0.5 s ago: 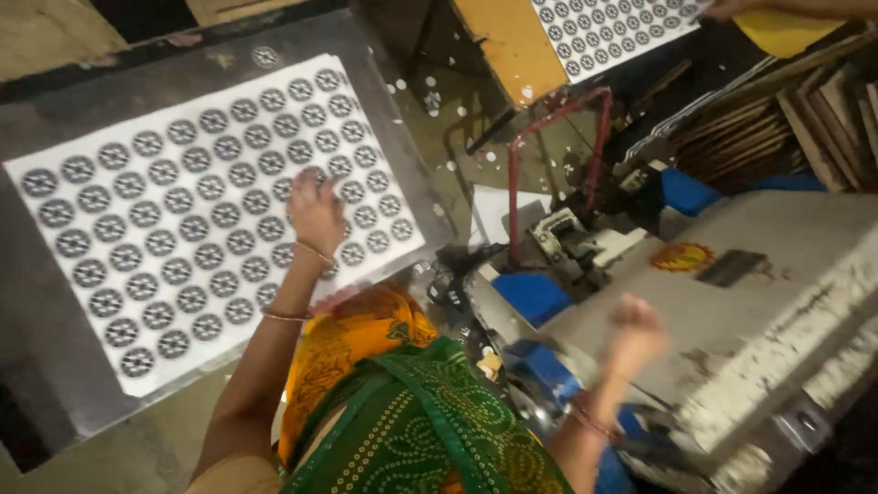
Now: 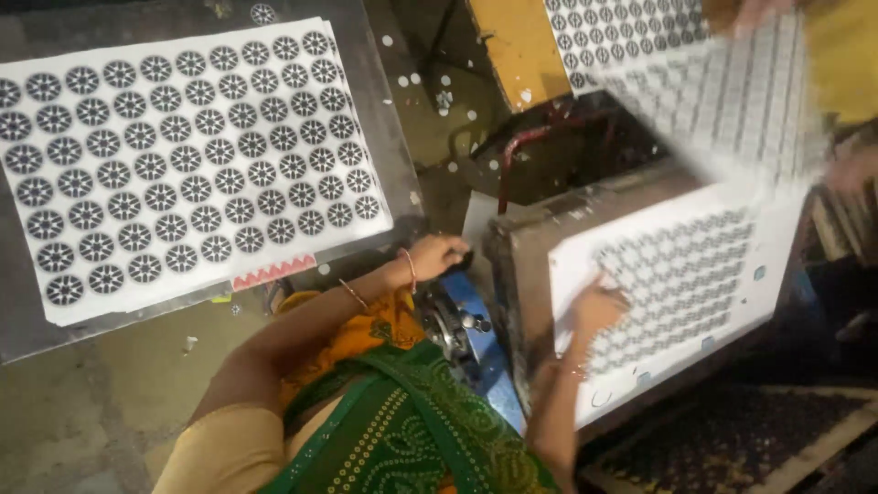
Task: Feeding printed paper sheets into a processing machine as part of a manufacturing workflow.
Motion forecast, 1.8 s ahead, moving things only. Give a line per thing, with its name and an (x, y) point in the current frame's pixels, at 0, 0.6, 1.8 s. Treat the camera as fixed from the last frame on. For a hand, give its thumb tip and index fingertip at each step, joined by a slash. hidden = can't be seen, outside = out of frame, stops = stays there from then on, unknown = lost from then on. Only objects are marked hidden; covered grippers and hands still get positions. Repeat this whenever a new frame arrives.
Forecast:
white sheet printed with black circular designs: (185, 167) (264, 156) hidden
left hand: (461, 255)/(466, 242) (121, 157)/(115, 167) (189, 152)/(178, 123)
right hand: (568, 273)/(573, 265) (347, 236)/(351, 218) (416, 280)/(420, 272)

